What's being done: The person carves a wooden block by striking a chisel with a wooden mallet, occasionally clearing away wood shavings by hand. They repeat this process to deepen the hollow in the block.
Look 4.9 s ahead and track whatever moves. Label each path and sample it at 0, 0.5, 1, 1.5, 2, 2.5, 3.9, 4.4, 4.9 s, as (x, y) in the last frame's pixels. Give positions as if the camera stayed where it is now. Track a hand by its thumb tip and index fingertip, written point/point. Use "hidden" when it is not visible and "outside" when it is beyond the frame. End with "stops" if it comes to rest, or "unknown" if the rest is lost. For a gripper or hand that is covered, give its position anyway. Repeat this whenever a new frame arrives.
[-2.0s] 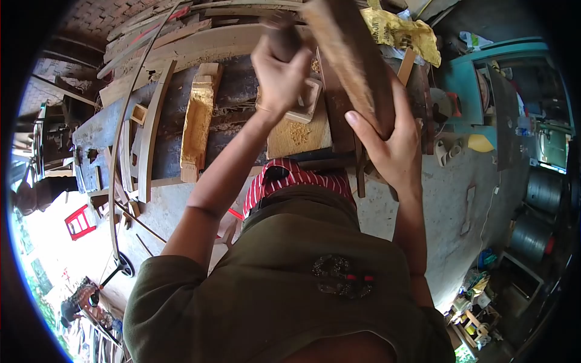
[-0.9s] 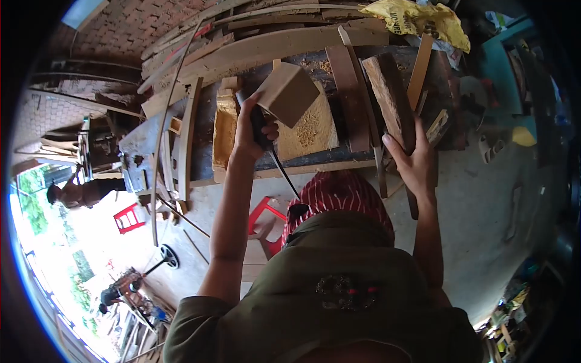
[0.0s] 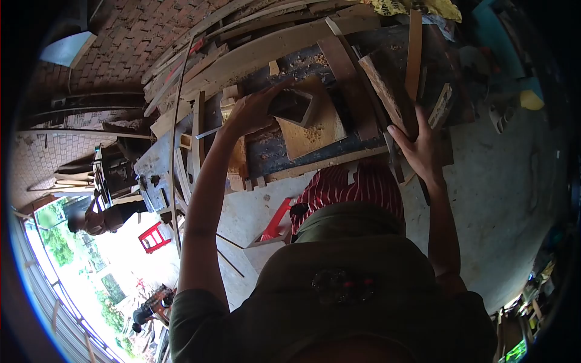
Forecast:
chisel with dark wooden handle: (218, 130) (201, 83) (250, 77) (248, 68) (240, 63) (255, 59) (276, 77) (249, 61) (280, 76)
wooden club mallet: (393, 109) (366, 124) (393, 115) (380, 96) (367, 90) (358, 83) (251, 56) (316, 70) (271, 60)
left hand: (275, 115)/(291, 82) (169, 63)/(188, 53) (241, 61)/(249, 61) (267, 48)/(244, 56) (250, 47)/(239, 52) (279, 40)/(252, 43) (293, 65)/(268, 52) (261, 45)/(250, 48) (306, 64)/(282, 52)
right hand: (392, 125)/(408, 98) (351, 138)/(380, 114) (378, 134)/(406, 114) (370, 117)/(394, 94) (359, 111)/(380, 85) (351, 104)/(373, 78) (268, 92)/(265, 24) (314, 101)/(329, 52) (292, 90)/(298, 32)

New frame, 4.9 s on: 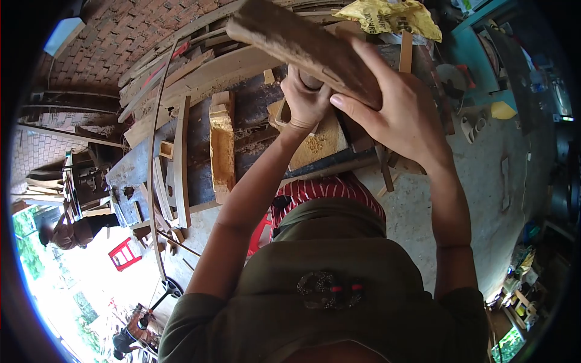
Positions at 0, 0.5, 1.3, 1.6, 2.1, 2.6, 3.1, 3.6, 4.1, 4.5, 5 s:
chisel with dark wooden handle: (310, 82) (274, 56) (309, 74) (261, 59) (287, 66) (326, 76) (344, 84) (278, 59) (328, 72) (285, 51) (304, 65)
wooden club mallet: (327, 64) (359, 74) (338, 54) (354, 67) (370, 66) (366, 52) (371, 63) (383, 60) (356, 45) (377, 58) (395, 50)
left hand: (338, 74)/(315, 58) (294, 45)/(284, 47) (328, 75)/(312, 61) (280, 43)/(270, 49) (309, 55)/(291, 61) (342, 75)/(326, 56) (355, 88)/(342, 75) (296, 46)/(281, 50) (340, 76)/(324, 61) (306, 45)/(289, 43) (324, 59)/(305, 52)
right hand: (345, 96)/(357, 43) (358, 107)/(371, 58) (328, 86)/(342, 12) (353, 101)/(366, 47) (355, 93)/(372, 44) (340, 82)/(355, 12) (367, 94)/(377, 46) (373, 92)/(390, 52) (351, 83)/(364, 35) (367, 96)/(383, 50) (376, 92)/(395, 44)

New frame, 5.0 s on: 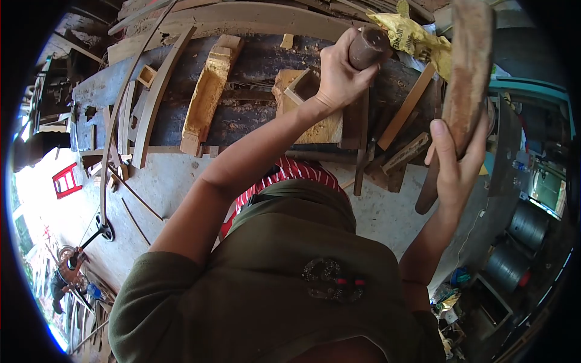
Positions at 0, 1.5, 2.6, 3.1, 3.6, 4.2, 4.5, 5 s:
chisel with dark wooden handle: (362, 54) (333, 45) (322, 33) (343, 37) (381, 78) (389, 92) (362, 34) (380, 84)
wooden club mallet: (463, 100) (441, 109) (410, 102) (423, 111) (473, 86) (442, 108) (427, 114) (493, 143)
left hand: (385, 60)/(371, 43) (360, 42)/(340, 36) (348, 21)/(338, 21) (377, 38)/(363, 46) (403, 93)/(397, 72) (397, 107)/(399, 82) (379, 49)/(372, 40) (390, 98)/(389, 78)
right hand: (433, 122)/(461, 93) (415, 136)/(441, 109) (391, 130)/(421, 96) (399, 138)/(433, 110) (461, 123)/(484, 87) (416, 139)/(447, 106) (403, 141)/(435, 110) (440, 160)/(470, 130)

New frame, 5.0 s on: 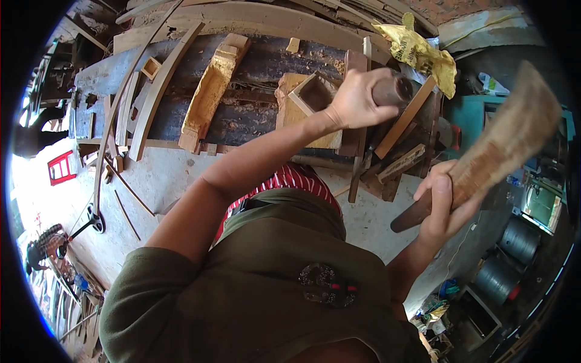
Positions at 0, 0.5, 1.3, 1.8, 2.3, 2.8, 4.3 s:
chisel with dark wooden handle: (384, 93) (382, 81) (381, 96) (375, 54) (368, 45) (374, 63) (374, 83)
wooden club mallet: (490, 154) (417, 109) (414, 106) (419, 125) (413, 131) (446, 129) (424, 106)
left hand: (393, 107)/(393, 88) (397, 93)/(394, 71) (397, 109)/(396, 83) (392, 71)/(386, 63) (406, 40)/(381, 45) (403, 80)/(392, 59) (387, 95)/(386, 73)
right hand: (440, 169)/(469, 142) (396, 136)/(433, 106) (396, 142)/(445, 111) (394, 148)/(431, 119) (390, 155)/(423, 130) (416, 153)/(450, 130) (399, 132)/(439, 99)

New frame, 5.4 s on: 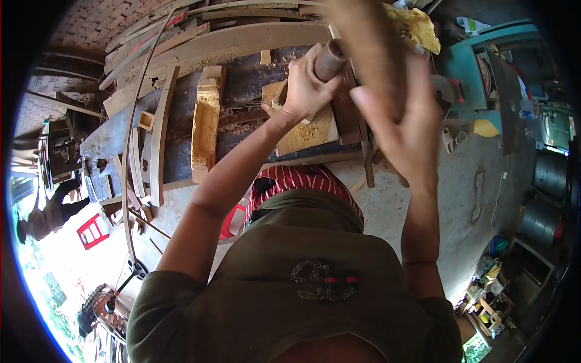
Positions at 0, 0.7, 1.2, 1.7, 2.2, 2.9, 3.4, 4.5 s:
chisel with dark wooden handle: (327, 65) (294, 44) (302, 65) (286, 44) (289, 60) (286, 42) (281, 51) (292, 36)
wooden club mallet: (379, 68) (387, 73) (353, 53) (364, 72) (342, 54) (379, 90) (376, 93) (384, 88)
left hand: (342, 71)/(333, 57) (315, 45)/(301, 48) (322, 69)/(309, 52) (310, 47)/(297, 48) (310, 64)/(301, 53) (306, 26)/(296, 32) (304, 32)/(290, 38) (318, 29)/(302, 31)
right hand: (359, 90)/(393, 39) (363, 97)/(394, 45) (343, 89)/(369, 39) (353, 102)/(380, 58) (337, 96)/(363, 42) (367, 117)/(395, 79) (365, 119)/(391, 82) (371, 123)/(399, 81)

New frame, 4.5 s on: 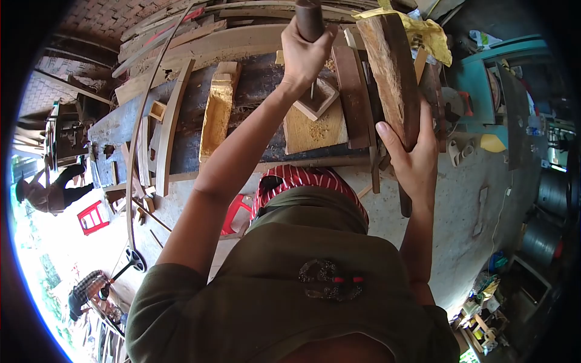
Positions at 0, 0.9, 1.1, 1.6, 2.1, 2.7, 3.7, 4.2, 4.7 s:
chisel with dark wooden handle: (310, 36) (352, 89) (323, 55) (331, 56) (353, 70) (285, 45) (338, 72) (348, 86) (313, 45)
wooden club mallet: (396, 91) (370, 87) (388, 87) (397, 101) (387, 73) (392, 92) (431, 87) (376, 83) (389, 102)
left hand: (335, 31)/(320, 32) (369, 97)/(363, 76) (344, 62)/(333, 47) (352, 59)/(340, 51) (369, 77)/(358, 62) (282, 28)/(278, 31) (357, 76)/(345, 62) (369, 89)/(358, 69) (331, 41)/(324, 47)
right hand: (382, 124)/(411, 85) (366, 127)/(390, 84) (367, 128)/(397, 82) (379, 131)/(403, 98) (376, 114)/(404, 74) (379, 120)/(407, 83) (406, 115)/(434, 84) (370, 119)/(392, 86) (377, 135)/(399, 101)

